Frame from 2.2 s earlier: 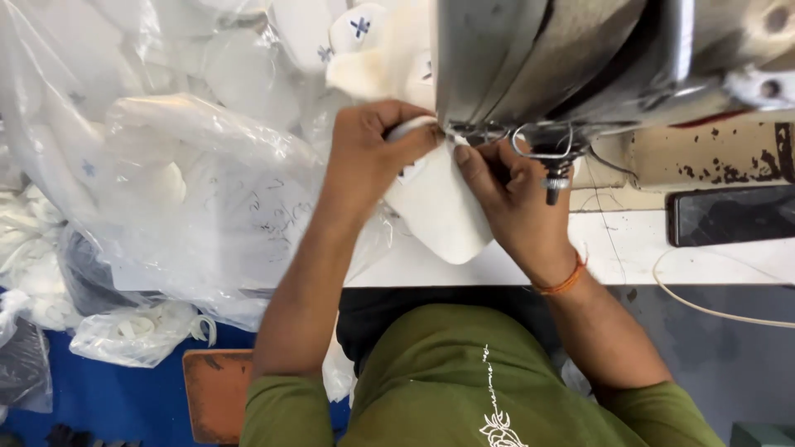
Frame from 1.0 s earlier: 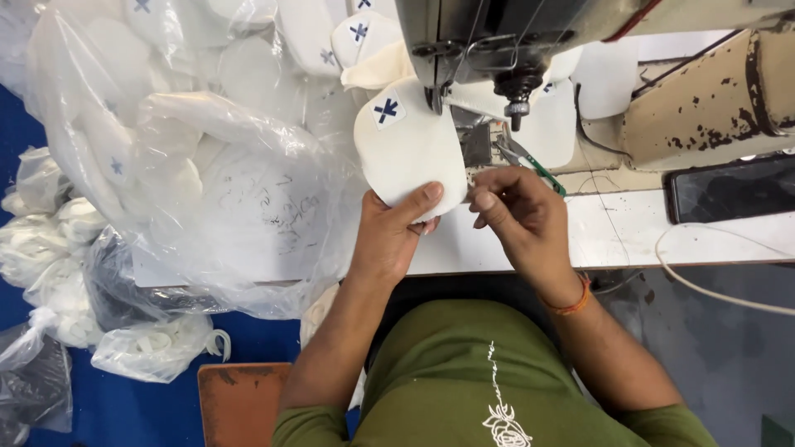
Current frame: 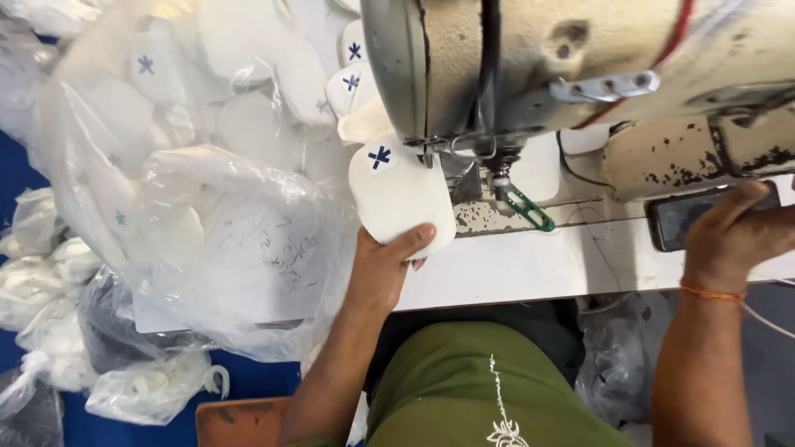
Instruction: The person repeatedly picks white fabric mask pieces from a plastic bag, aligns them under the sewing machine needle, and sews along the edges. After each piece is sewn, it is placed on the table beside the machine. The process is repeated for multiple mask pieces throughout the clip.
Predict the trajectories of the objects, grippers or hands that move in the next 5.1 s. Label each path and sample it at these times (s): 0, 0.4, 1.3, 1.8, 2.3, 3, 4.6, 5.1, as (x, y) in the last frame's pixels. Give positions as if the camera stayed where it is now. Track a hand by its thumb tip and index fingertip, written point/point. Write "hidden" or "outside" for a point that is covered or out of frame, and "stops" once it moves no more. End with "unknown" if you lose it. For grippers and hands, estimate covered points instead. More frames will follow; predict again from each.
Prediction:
white fabric piece with blue logo: (400, 196) (398, 182) (368, 175) (369, 176) (355, 152) (389, 223) (364, 154) (383, 166)
large clear plastic bag of fabric pieces: (199, 186) (199, 186) (199, 186) (199, 186) (199, 186) (199, 186) (199, 186) (243, 204)
left hand: (428, 227)/(420, 209) (425, 216)/(420, 207) (419, 192)/(425, 194) (416, 175)/(425, 187) (350, 169)/(325, 145) (408, 258)/(404, 252) (387, 187)/(372, 156) (164, 227)/(128, 211)
right hand: (765, 182)/(787, 166) (456, 224)/(453, 213) (445, 192)/(444, 199) (439, 188)/(444, 204) (465, 223)/(466, 230) (441, 203)/(432, 213) (772, 187)/(794, 176) (453, 271)/(457, 259)

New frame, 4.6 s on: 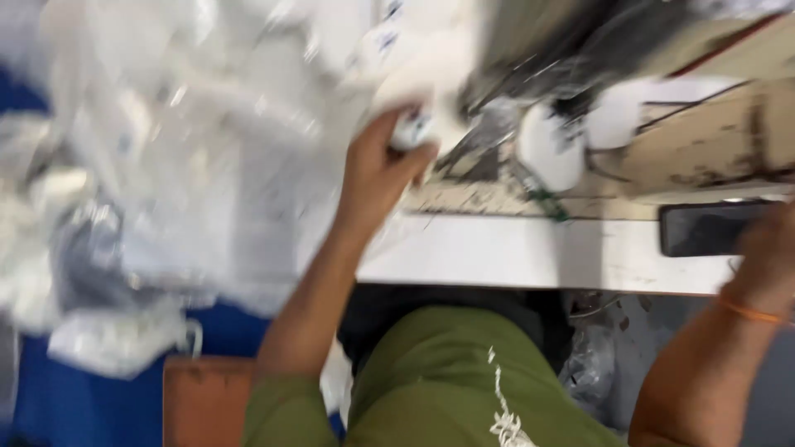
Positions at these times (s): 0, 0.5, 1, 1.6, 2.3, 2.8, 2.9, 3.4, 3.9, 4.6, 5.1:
white fabric piece with blue logo: (425, 93) (442, 109) stops
white fabric piece with blue logo: hidden hidden hidden (280, 192) (451, 228) (455, 212) (480, 237) (494, 272) (456, 189) (442, 144) (442, 156)
large clear plastic bag of fabric pieces: (211, 143) (256, 153) (253, 128) stops
left hand: (420, 147)/(410, 112) (176, 161)/(141, 137) (334, 182)/(297, 157) (286, 210)/(260, 188) (449, 249)/(454, 234) (444, 246)/(440, 218) (467, 247)/(457, 208) (511, 251)/(506, 232) (461, 138)/(457, 119) (460, 159)/(448, 137) (457, 173)/(447, 150)
right hand: (778, 201)/outside (469, 242)/(476, 230) (420, 275)/(412, 250) (432, 287)/(429, 258) (495, 259)/(497, 244) (471, 275)/(491, 231) (468, 286)/(494, 235) (513, 259)/(516, 245) (475, 159)/(483, 153) (513, 194)/(528, 173) (770, 193)/outside

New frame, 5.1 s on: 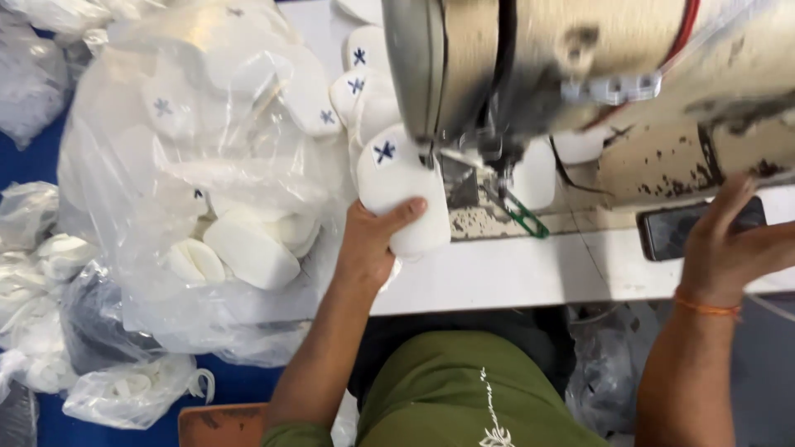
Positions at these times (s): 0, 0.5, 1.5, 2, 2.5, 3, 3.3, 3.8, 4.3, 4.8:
white fabric piece with blue logo: (404, 189) (395, 188) (390, 148) (380, 162) (367, 150) (365, 153) (384, 205) (376, 197) (373, 165) (390, 141)
left hand: (419, 205)/(409, 182) (416, 204)/(416, 199) (425, 187)/(429, 171) (432, 184)/(434, 184) (387, 163)/(390, 166) (367, 179)/(364, 188) (420, 241)/(425, 243) (414, 230)/(421, 234) (414, 200)/(417, 204) (402, 153)/(389, 154)
right hand: (727, 188)/(792, 192) (440, 218)/(452, 209) (452, 186)/(452, 200) (445, 190)/(450, 198) (449, 198)/(455, 210) (456, 219)/(457, 223) (459, 207)/(450, 218) (433, 215)/(434, 221) (720, 195)/(729, 196) (670, 212)/(670, 197)

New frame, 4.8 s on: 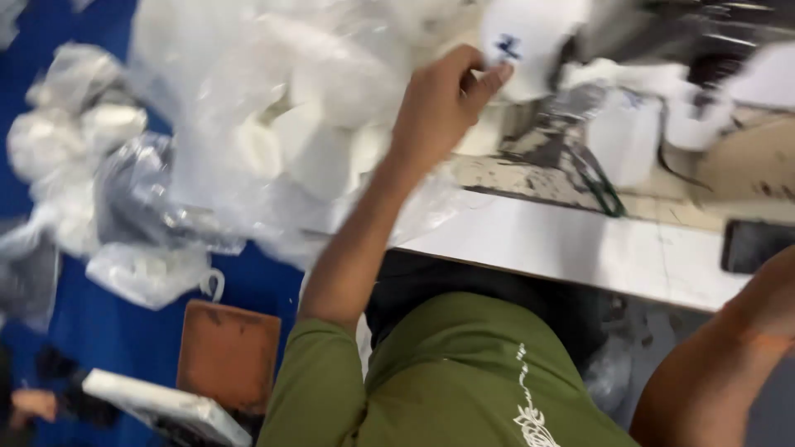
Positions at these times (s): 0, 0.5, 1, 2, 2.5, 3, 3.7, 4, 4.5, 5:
white fabric piece with blue logo: (528, 43) (483, 12) stops
white fabric piece with blue logo: hidden (357, 174) (527, 245) (535, 251) (509, 183) (493, 118) (495, 119) (495, 112) stops
left hand: (499, 84)/(480, 84) (346, 198)/(331, 165) (527, 242)/(523, 194) (551, 258)/(552, 233) (518, 148)/(514, 134) (502, 126)/(489, 92) (511, 148)/(502, 114) (513, 147)/(510, 119) (509, 138)/(508, 124) (510, 140)/(509, 141)
right hand: (778, 216)/(783, 200) (494, 246)/(494, 222) (570, 252)/(564, 235) (556, 265)/(562, 251) (533, 165)/(546, 172) (499, 159)/(548, 143) (627, 197)/(639, 188) outside (520, 175)/(537, 161) (521, 170)/(517, 156)

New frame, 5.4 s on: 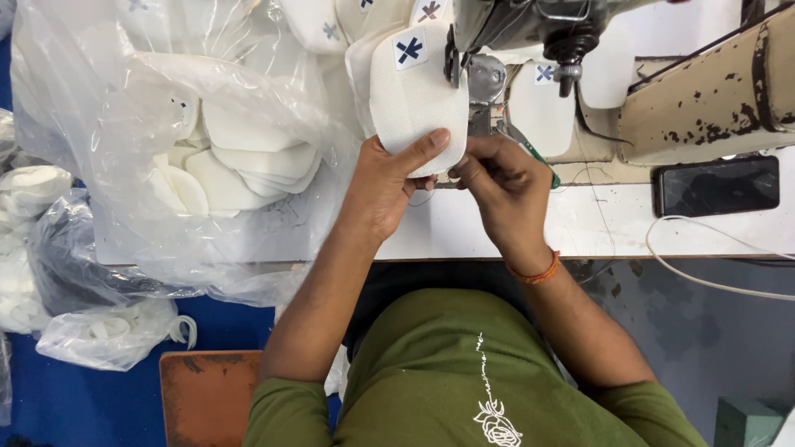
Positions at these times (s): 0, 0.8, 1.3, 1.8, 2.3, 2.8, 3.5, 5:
white fabric piece with blue logo: (419, 102) (420, 109) (413, 102) (413, 65) (388, 99) (385, 69) (405, 125) (417, 66)
left hand: (439, 136)/(439, 134) (441, 148)/(441, 144) (441, 146)/(440, 145) (443, 114)/(445, 109) (443, 110)/(450, 123) (373, 84)/(382, 95) (430, 172)/(429, 185) (387, 55)/(373, 25)
right hand: (460, 158)/(459, 150) (454, 170)/(456, 156) (469, 165)/(474, 139) (472, 121)/(471, 139) (461, 119)/(463, 135) (481, 154)/(483, 164) (487, 160)/(477, 166) outside

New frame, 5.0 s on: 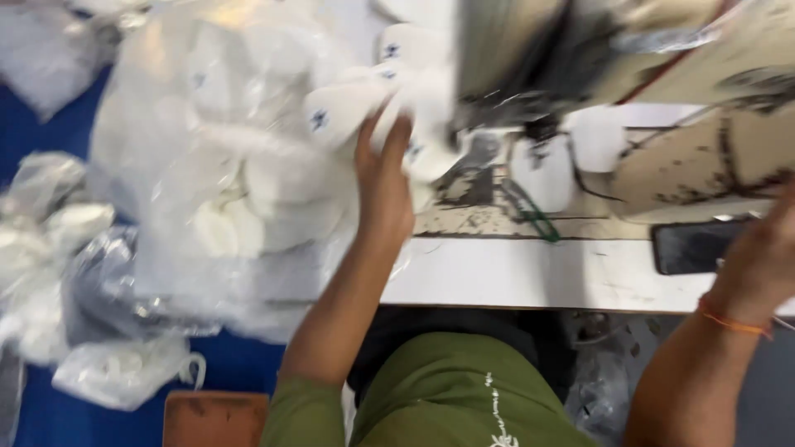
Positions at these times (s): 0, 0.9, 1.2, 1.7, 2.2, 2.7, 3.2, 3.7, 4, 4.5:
white fabric piece with blue logo: hidden (279, 184) (456, 228) (487, 276) (503, 321) (532, 351) (572, 354) (492, 332) (480, 315) (457, 252)
left hand: (405, 123)/(395, 101) (277, 198)/(263, 201) (437, 273)/(400, 229) (489, 295)/(451, 225) (489, 312)/(492, 282) (517, 335)/(524, 257) (539, 345)/(536, 263) (494, 326)/(496, 292) (485, 308)/(476, 295) (463, 227)/(461, 211)
right hand: (781, 182)/(783, 169) (468, 271)/(474, 266) (483, 264)/(470, 249) (524, 274)/(521, 263) (531, 324)/(518, 306) (511, 305)/(526, 282) (542, 320)/(545, 299) (519, 322)/(520, 303) (518, 320)/(509, 301) (477, 240)/(481, 230)

